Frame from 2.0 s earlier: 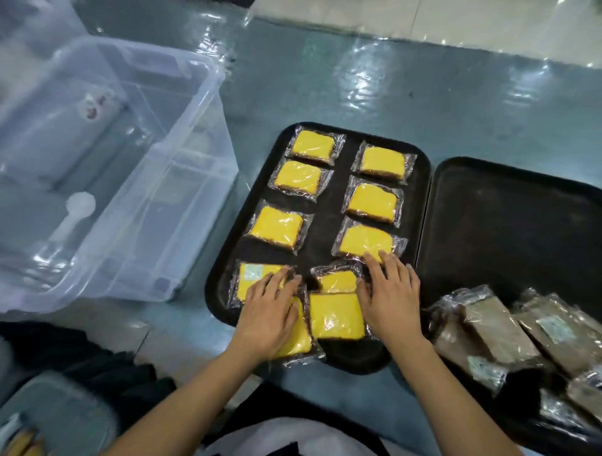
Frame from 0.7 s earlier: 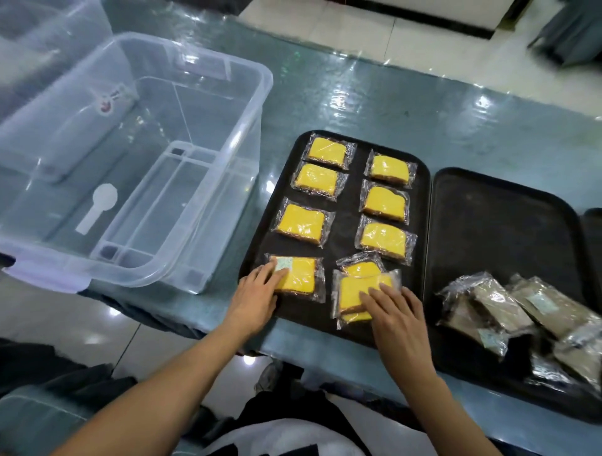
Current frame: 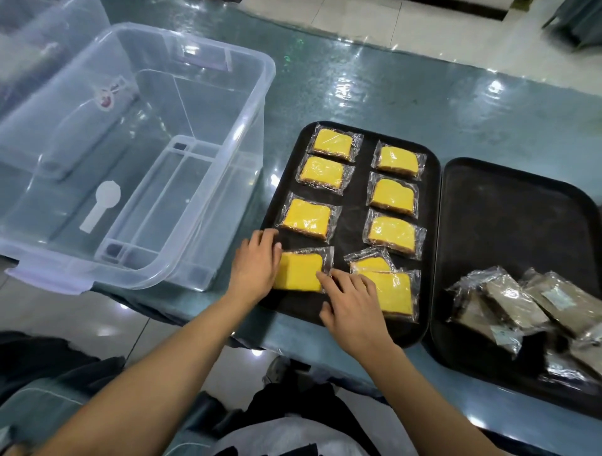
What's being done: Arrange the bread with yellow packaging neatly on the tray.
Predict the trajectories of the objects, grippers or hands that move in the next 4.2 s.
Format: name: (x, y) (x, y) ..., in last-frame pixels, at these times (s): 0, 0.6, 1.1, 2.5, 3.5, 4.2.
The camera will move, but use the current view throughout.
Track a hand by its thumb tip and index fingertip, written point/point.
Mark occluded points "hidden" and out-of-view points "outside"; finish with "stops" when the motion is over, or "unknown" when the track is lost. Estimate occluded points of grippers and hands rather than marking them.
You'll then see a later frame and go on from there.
wrapped yellow bread slice: (307, 217) (307, 213) (312, 203) stops
wrapped yellow bread slice: (297, 271) (296, 265) (298, 241) stops
wrapped yellow bread slice: (387, 292) (387, 292) (387, 292) (288, 280) stops
wrapped yellow bread slice: (371, 265) (371, 265) (371, 265) (371, 265) (382, 274) (385, 279)
wrapped yellow bread slice: (371, 300) (371, 300) (371, 300) (371, 300) (371, 308) (353, 286)
left hand: (277, 245)/(275, 238) (303, 311)/(308, 284) (308, 280)/(310, 260) (283, 317)/(287, 295) (349, 286)/(363, 271) (338, 281)/(336, 276)
right hand: (327, 304)/(322, 276) (308, 240)/(308, 223) (311, 227)/(312, 214) (301, 322)/(302, 297) (408, 342)/(413, 324) (394, 305)/(391, 286)

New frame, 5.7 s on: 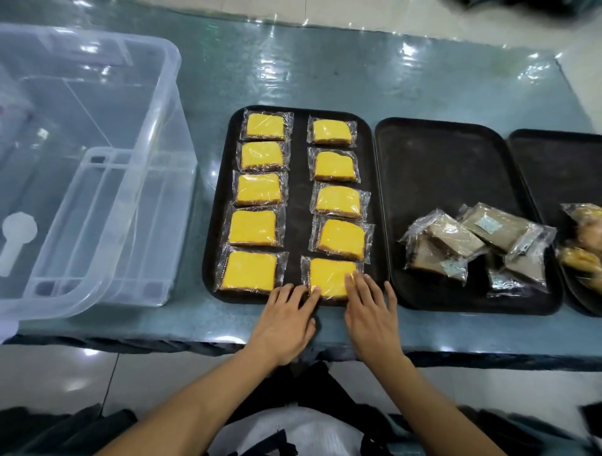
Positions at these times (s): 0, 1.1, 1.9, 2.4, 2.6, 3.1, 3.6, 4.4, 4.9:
left hand: (314, 317)/(316, 286) (264, 305)/(264, 278) (272, 255)/(273, 229) (279, 211)/(277, 187) (276, 213)/(273, 186) (284, 181)/(280, 162) (281, 171)/(276, 154) (280, 143)/(278, 127) (281, 144)/(277, 124)
right hand: (350, 306)/(349, 278) (317, 304)/(324, 271) (322, 257)/(329, 228) (317, 217)/(321, 191) (318, 223)/(323, 195) (322, 180)/(328, 158) (322, 175)/(326, 156) (317, 143)/(325, 126) (317, 144)/(325, 127)

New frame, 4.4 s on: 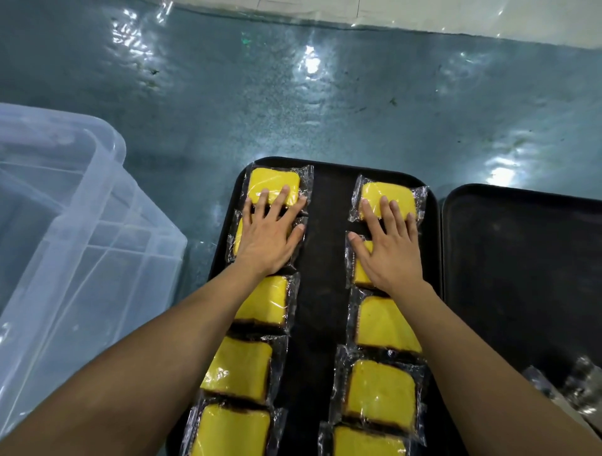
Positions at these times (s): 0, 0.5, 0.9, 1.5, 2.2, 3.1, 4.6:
wrapped yellow bread slice: (262, 299) (262, 299) (262, 299) (262, 299) (252, 303) (248, 314) (252, 301)
wrapped yellow bread slice: (374, 262) (374, 262) (381, 263) (384, 263) (385, 272) stops
wrapped yellow bread slice: (381, 393) (381, 393) (381, 393) (381, 393) (381, 393) (379, 383) (379, 381)
left hand: (301, 223)/(301, 196) (301, 225)/(298, 193) (288, 243)/(280, 215) (290, 258)/(285, 228) (271, 339)/(265, 301) (259, 433)/(254, 384) (283, 348)/(275, 306)
right hand: (354, 232)/(368, 200) (354, 232)/(368, 201) (372, 272)/(388, 242) (379, 298)/(392, 264) (350, 355)/(378, 314) (343, 434)/(363, 386) (338, 424)/(354, 378)

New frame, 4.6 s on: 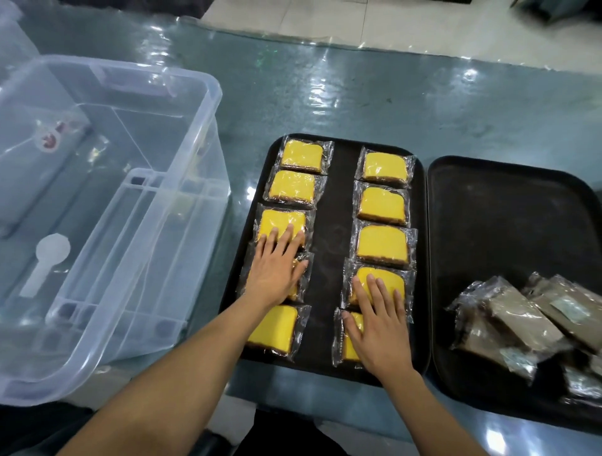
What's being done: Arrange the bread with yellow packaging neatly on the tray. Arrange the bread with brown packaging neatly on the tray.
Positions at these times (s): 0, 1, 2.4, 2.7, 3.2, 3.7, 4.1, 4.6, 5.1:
wrapped brown bread slice: (524, 320) (524, 320) (524, 320) (524, 320) (524, 320) (524, 320) (518, 316) (496, 291) (473, 252)
left hand: (306, 259)/(299, 231) (311, 218)/(305, 196) (291, 315)/(284, 277) (290, 313)/(286, 275) (294, 314)/(293, 277) (375, 332)/(379, 309) (535, 388)/(549, 352) (493, 342)/(485, 310) (490, 291)/(469, 272)
right hand: (348, 311)/(360, 279) (367, 230)/(378, 208) (355, 325)/(366, 293) (354, 325)/(365, 291) (354, 323)/(368, 290) (439, 333)/(452, 296) (553, 356)/(559, 328) (525, 331)/(517, 311) (489, 268)/(474, 249)

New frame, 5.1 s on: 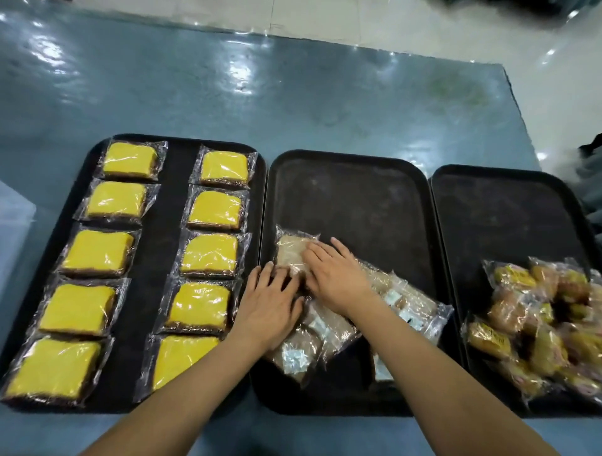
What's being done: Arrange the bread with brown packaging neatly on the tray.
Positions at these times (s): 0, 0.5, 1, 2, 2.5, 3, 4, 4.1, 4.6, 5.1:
wrapped brown bread slice: (296, 254) (300, 228) (377, 191) (388, 183) stops
wrapped brown bread slice: (374, 278) (374, 278) (374, 278) (364, 281) (360, 247) (372, 227) (324, 224) (321, 225) (316, 186) (315, 175)
left hand: (300, 295)/(295, 274) (301, 272)/(289, 254) (370, 229)/(361, 199) (373, 330)/(356, 283) (339, 261)/(334, 238) (359, 262)/(358, 238) (314, 241)/(307, 222) (322, 267)/(312, 248) (311, 221)/(301, 199) (306, 220)/(301, 194)
right hand: (306, 271)/(302, 249) (316, 244)/(312, 230) (384, 215)/(385, 190) (394, 281)/(384, 275) (379, 252)/(375, 252) (401, 239)/(403, 230) (345, 249)/(334, 239) (346, 251)/(336, 236) (328, 225)/(328, 195) (342, 216)/(333, 190)

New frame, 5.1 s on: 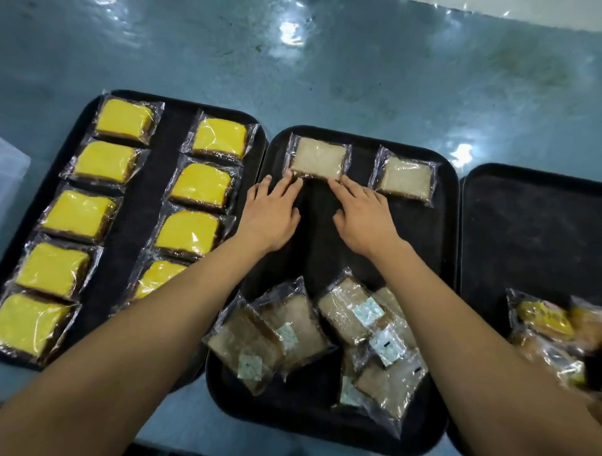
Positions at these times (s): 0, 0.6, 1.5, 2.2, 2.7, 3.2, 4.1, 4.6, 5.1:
wrapped brown bread slice: (349, 309) (346, 300) (322, 239) (317, 227) (310, 233) (341, 229) (400, 233) stops
wrapped brown bread slice: (391, 327) (391, 327) (391, 327) (391, 327) (391, 327) (391, 327) (404, 331) (368, 323) (310, 261)
left hand: (296, 210)/(297, 180) (340, 347)/(341, 303) (284, 262)/(293, 238) (302, 259)/(298, 236) (299, 271)/(299, 249) (329, 268)/(327, 233) (353, 319)/(372, 290) (351, 313)/(344, 266) (285, 281)/(286, 250)
right hand: (338, 211)/(334, 179) (383, 308)/(390, 323) (314, 288)/(318, 269) (344, 254)/(346, 242) (335, 261)/(328, 236) (350, 272)/(354, 234) (430, 294)/(430, 285) (378, 275)/(380, 268) (324, 292)/(333, 267)

